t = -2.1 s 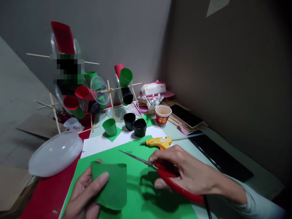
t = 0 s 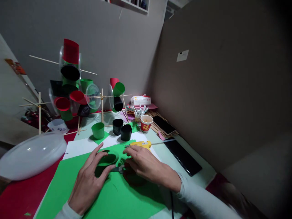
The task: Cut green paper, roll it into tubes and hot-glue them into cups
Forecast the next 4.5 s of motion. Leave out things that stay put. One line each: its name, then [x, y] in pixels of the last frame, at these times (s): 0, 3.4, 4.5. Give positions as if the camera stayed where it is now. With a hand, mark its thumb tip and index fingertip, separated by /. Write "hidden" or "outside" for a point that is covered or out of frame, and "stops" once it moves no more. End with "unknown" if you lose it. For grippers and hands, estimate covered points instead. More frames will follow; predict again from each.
rolled green paper tube: [107, 164] [91, 157] [120, 191]
red-handled scissors: [123, 169] [132, 161] [133, 161]
left hand: [114, 162]/[109, 155] [83, 169]/[93, 159] [121, 205]/[128, 203]
right hand: [127, 162]/[124, 160] [143, 166]/[139, 167] [134, 206]/[133, 182]

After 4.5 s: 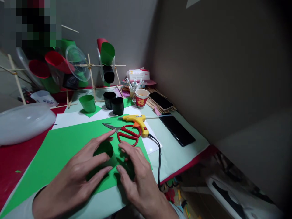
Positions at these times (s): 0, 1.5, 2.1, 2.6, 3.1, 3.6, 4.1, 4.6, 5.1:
rolled green paper tube: [105, 155] [101, 156] [99, 153] [97, 149] [100, 150] [101, 152] [102, 151] [105, 151] [121, 122]
left hand: [106, 166]/[112, 165] [100, 166]/[96, 137] unknown
right hand: [119, 167]/[117, 147] [115, 193]/[116, 175] [113, 185]/[110, 178] [106, 183]/[104, 173] [106, 184]/[109, 163] [97, 192]/[106, 170] [110, 170]/[106, 151] [114, 156]/[116, 165] [132, 128]/[133, 136]

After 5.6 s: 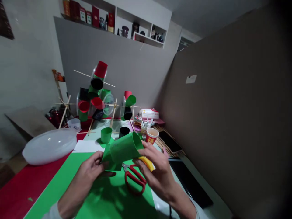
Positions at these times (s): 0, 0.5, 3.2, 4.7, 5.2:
rolled green paper tube: [123, 150] [122, 156] [113, 177] [117, 171] [120, 171]
left hand: [113, 157]/[112, 156] [104, 158]/[106, 148] unknown
right hand: [136, 158]/[133, 158] [134, 166]/[127, 165] [129, 163]/[123, 158] [121, 178]/[126, 148] [122, 178]/[125, 149]

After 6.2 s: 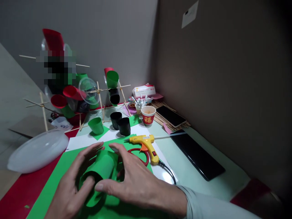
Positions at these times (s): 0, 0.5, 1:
rolled green paper tube: [100, 175] [108, 157] [104, 171]
left hand: [96, 167]/[98, 147] [98, 170]/[98, 142] [112, 177]/[109, 150]
right hand: [92, 193]/[107, 145] [112, 147]/[115, 139] [104, 162]/[112, 141]

